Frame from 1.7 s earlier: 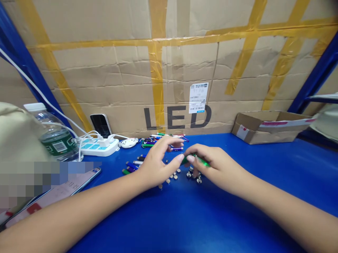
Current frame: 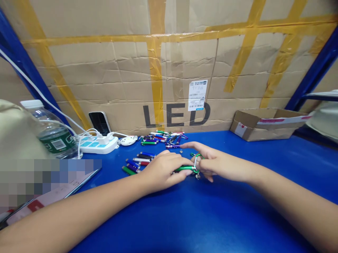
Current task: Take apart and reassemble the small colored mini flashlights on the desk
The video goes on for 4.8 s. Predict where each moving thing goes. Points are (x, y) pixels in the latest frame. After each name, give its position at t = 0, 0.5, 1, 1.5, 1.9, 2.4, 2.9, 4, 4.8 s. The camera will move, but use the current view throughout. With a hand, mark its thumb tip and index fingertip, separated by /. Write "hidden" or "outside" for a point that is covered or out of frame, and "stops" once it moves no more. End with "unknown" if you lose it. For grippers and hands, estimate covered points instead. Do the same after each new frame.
green mini flashlight: (184, 169) (182, 160) (179, 156) (179, 160) (173, 148) (156, 151) (158, 153) (180, 161) (149, 149)
left hand: (189, 172)/(194, 168) (185, 162)/(190, 157) (183, 158)/(187, 153) (186, 163)/(186, 159) (177, 150)/(179, 147) (157, 153)/(161, 153) (159, 153)/(160, 153) (182, 158)/(179, 172) (151, 152)/(156, 152)
right hand: (195, 164)/(180, 148) (189, 168)/(178, 151) (188, 160)/(194, 164) (189, 156)/(187, 157) (209, 158)/(208, 159) (205, 166)/(208, 166) (195, 158)/(201, 162) (186, 163)/(191, 168) (199, 176)/(202, 178)

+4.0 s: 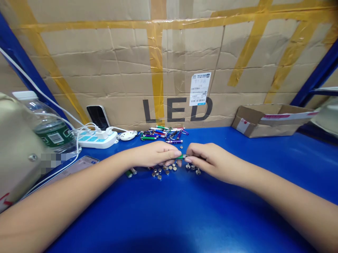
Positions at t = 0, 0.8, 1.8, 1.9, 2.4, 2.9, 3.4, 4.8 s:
green mini flashlight: (180, 157) (148, 144) hidden hidden (141, 149) stops
purple mini flashlight: (174, 141) (174, 141) (166, 141) (168, 142) (159, 129) (187, 148) (183, 141) (183, 150)
left hand: (182, 153)/(178, 167) (150, 147)/(155, 147) (165, 141)/(161, 141) (165, 140)/(162, 141) (164, 126)/(161, 126) (195, 140)/(188, 125) (187, 145)/(192, 133) (190, 154)/(196, 147)
right hand: (186, 159)/(191, 164) (199, 171)/(202, 174) (188, 163)/(193, 166) (188, 160)/(193, 163) (186, 153)/(183, 145) (191, 137)/(187, 143) (193, 134)/(191, 138) (187, 156)/(187, 163)

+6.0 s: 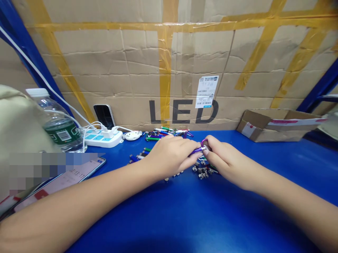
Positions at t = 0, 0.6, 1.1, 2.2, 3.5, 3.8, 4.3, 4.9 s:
purple mini flashlight: (198, 150) (193, 152) (189, 153) (184, 151) (156, 149) (151, 152) (151, 152) hidden
green mini flashlight: (153, 138) (153, 138) (153, 138) hidden hidden hidden (153, 139) (182, 128)
left hand: (201, 154)/(196, 150) (204, 170)/(188, 168) (194, 155)/(187, 152) (191, 141)/(178, 152) (163, 140)/(156, 146) (160, 144)/(152, 149) (154, 140)/(154, 139) (182, 134)/(177, 126)
right hand: (202, 149)/(209, 156) (207, 144)/(213, 148) (203, 146)/(216, 159) (188, 149)/(192, 162) (193, 171)/(202, 175) (192, 163)/(197, 165) (194, 165)/(188, 137) (187, 163)/(184, 133)

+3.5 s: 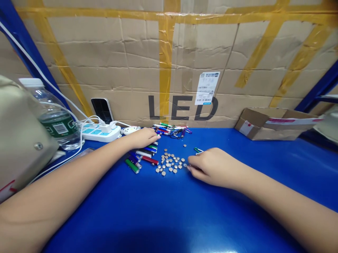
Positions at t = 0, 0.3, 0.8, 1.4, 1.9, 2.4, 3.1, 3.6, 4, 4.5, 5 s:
green mini flashlight: hidden hidden (152, 134) (179, 122) (181, 138) (175, 148) (156, 157) (155, 158) (157, 158) (157, 161) (158, 162)
left hand: (161, 136)/(155, 142) (159, 140)/(150, 144) (153, 136)/(153, 134) (180, 129)/(175, 122) (188, 140)/(180, 135) (170, 149)/(174, 141) (154, 155)/(160, 150) (161, 155)/(158, 155) (164, 153)/(164, 149) (167, 155)/(166, 149) (166, 156)/(169, 149)
right hand: (190, 166)/(198, 170) (189, 158)/(194, 160) (191, 160)/(187, 133) (184, 158)/(182, 129) (188, 140)/(184, 141) (176, 149)/(177, 146) (162, 161)/(165, 157) (166, 151)/(166, 155) (165, 156)/(168, 157) (167, 154)/(170, 160) (167, 156)/(174, 165)

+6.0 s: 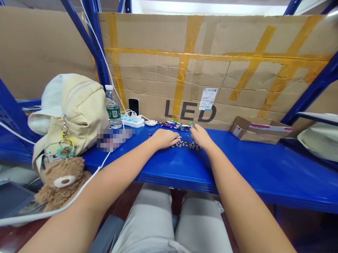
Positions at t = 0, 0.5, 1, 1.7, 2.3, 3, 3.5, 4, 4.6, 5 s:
green mini flashlight: (177, 138) (174, 135) (177, 135) (174, 136) (168, 138) (167, 137) (167, 136) (167, 133) (165, 133) (163, 133)
left hand: (179, 139)/(176, 140) (178, 136)/(177, 135) (179, 137)/(180, 135) (178, 134)/(177, 140) (173, 141)/(174, 141) (173, 141)/(174, 140) (170, 139)/(174, 137) (168, 134)/(173, 133) (165, 133)/(166, 132) (169, 124)/(170, 124)
right hand: (192, 130)/(191, 134) (202, 131)/(202, 137) (181, 130)/(183, 140) (182, 128)/(184, 134) (187, 131)/(190, 137) (187, 138)/(190, 140) stops

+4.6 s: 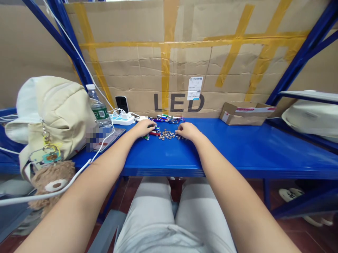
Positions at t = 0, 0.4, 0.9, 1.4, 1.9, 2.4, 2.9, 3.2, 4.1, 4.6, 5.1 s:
blue-purple mini flashlight: hidden hidden (164, 117) (169, 119) (170, 122) (170, 122) (170, 122) (171, 122) (172, 120) (170, 121) (169, 131)
left hand: (155, 127)/(156, 126) (158, 118)/(160, 118) (164, 115)/(165, 114) (166, 119)/(165, 116) (170, 122)/(172, 123) (171, 120)/(171, 126) (170, 120)/(168, 126) (171, 121)/(174, 122) (173, 121)/(172, 127) (171, 124)/(168, 129) (172, 130)/(171, 135)
right hand: (176, 131)/(179, 132) (176, 131)/(178, 132) (176, 126)/(178, 125) (172, 122)/(173, 122) (172, 123)/(172, 117) (172, 124)/(168, 122) (171, 124)/(171, 127) (171, 125)/(171, 129) (173, 121)/(171, 125) (171, 123)/(171, 127) (179, 114)/(178, 121)

